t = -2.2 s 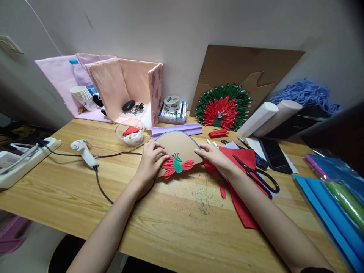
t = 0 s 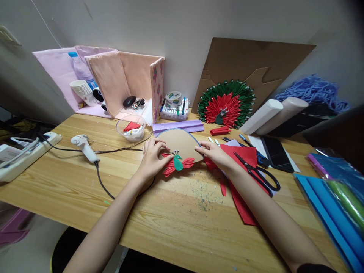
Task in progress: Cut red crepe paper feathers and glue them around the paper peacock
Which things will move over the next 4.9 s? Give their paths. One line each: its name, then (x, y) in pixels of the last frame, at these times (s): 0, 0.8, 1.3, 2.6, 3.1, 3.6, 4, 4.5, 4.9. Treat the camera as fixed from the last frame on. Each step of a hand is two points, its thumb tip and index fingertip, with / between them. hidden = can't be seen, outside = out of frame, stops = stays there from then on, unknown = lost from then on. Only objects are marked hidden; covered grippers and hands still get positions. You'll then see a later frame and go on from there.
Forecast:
cardboard semicircle with paper peacock: (179, 150) (178, 151) (181, 155) (183, 158) stops
white hot glue gun: (85, 147) (85, 147) (85, 147) (82, 146) (120, 165) (116, 170) stops
red crepe paper feather: (167, 155) (170, 153) (172, 159) (46, 188) (78, 172) (86, 171) stops
left hand: (172, 155)/(169, 151) (159, 147)/(159, 144) (169, 157)/(170, 155) (43, 188)/(46, 188) (83, 173)/(81, 171) (91, 176)/(87, 172) (92, 176)/(87, 175) (93, 178)/(89, 175) (93, 177)/(86, 177)
right hand: (194, 148)/(189, 147) (195, 148)/(194, 151) (199, 149)/(201, 152) (80, 154)/(84, 156) (117, 177)/(117, 175) (114, 181)/(115, 185) (112, 183)/(115, 187) (113, 182)/(118, 188) (112, 183)/(118, 189)

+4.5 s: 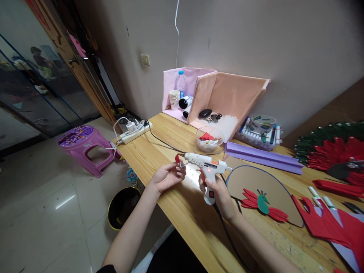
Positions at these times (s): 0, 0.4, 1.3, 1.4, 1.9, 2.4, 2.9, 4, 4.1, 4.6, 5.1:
white hot glue gun: (209, 168) (208, 169) (202, 150) (185, 141) (172, 139) stops
red crepe paper feather: (177, 159) (177, 159) (161, 157) (150, 156) (197, 152) (259, 175) (258, 181) (254, 185) (254, 185) (256, 186) (258, 185)
left hand: (179, 165)/(179, 161) (179, 164)/(177, 162) (163, 160)/(162, 157) (154, 157)/(154, 155) (196, 151)/(194, 151) (261, 173)/(253, 171) (260, 176)/(253, 176) (255, 178)/(251, 181) (255, 178)/(251, 182) (257, 180)/(255, 183) (257, 179)/(257, 179)
right hand: (205, 178)/(201, 184) (204, 179)/(201, 186) (195, 159)/(191, 160) (179, 146)/(178, 148) (185, 160)/(183, 158) (307, 217)/(301, 216) (299, 215)/(296, 210) (299, 215)/(294, 210) stops

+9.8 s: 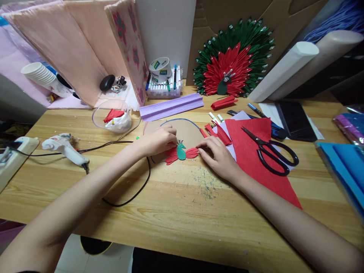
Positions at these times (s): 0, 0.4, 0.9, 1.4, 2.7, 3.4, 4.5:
left hand: (175, 145)/(176, 148) (176, 144)/(175, 148) (177, 146)/(176, 148) (176, 146)/(176, 146) (174, 146)/(173, 148) (172, 143)/(173, 144) (170, 140)/(167, 142)

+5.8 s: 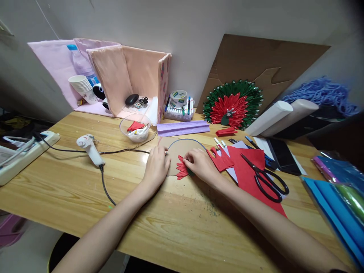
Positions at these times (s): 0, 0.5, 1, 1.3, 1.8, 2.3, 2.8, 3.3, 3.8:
left hand: (169, 158)/(169, 153) (177, 164)/(181, 162) (177, 165)/(180, 162) (176, 165)/(180, 163) (176, 166)/(180, 163) (179, 157)/(181, 158) (182, 158)/(181, 159) (183, 156)/(180, 157) (181, 156)/(178, 156)

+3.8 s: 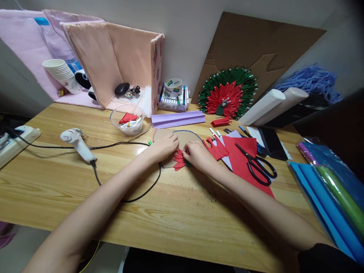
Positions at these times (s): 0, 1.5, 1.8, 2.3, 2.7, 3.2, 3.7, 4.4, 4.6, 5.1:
cardboard semicircle with paper peacock: (183, 145) (183, 145) (183, 145) (183, 145) (183, 145) (183, 145) (185, 148) (180, 140) stops
red crepe paper feather: (179, 152) (180, 154) (179, 152) (182, 152) (184, 156) (186, 153) (173, 139) stops
left hand: (177, 147)/(175, 148) (179, 150)/(178, 150) (175, 148)/(173, 149) (180, 150)/(181, 151) (184, 153)/(183, 154) (180, 146)/(181, 147) (168, 146)/(165, 142) (159, 133)/(156, 131) (162, 138)/(160, 136) (165, 141)/(162, 143)
right hand: (185, 151)/(184, 154) (185, 153)/(184, 155) (185, 153)/(184, 155) (195, 150)/(194, 154) (203, 154)/(202, 158) (210, 153)/(206, 154) (213, 153)/(209, 150) (204, 149)/(206, 154) (202, 148)/(201, 150) (200, 151)/(204, 156)

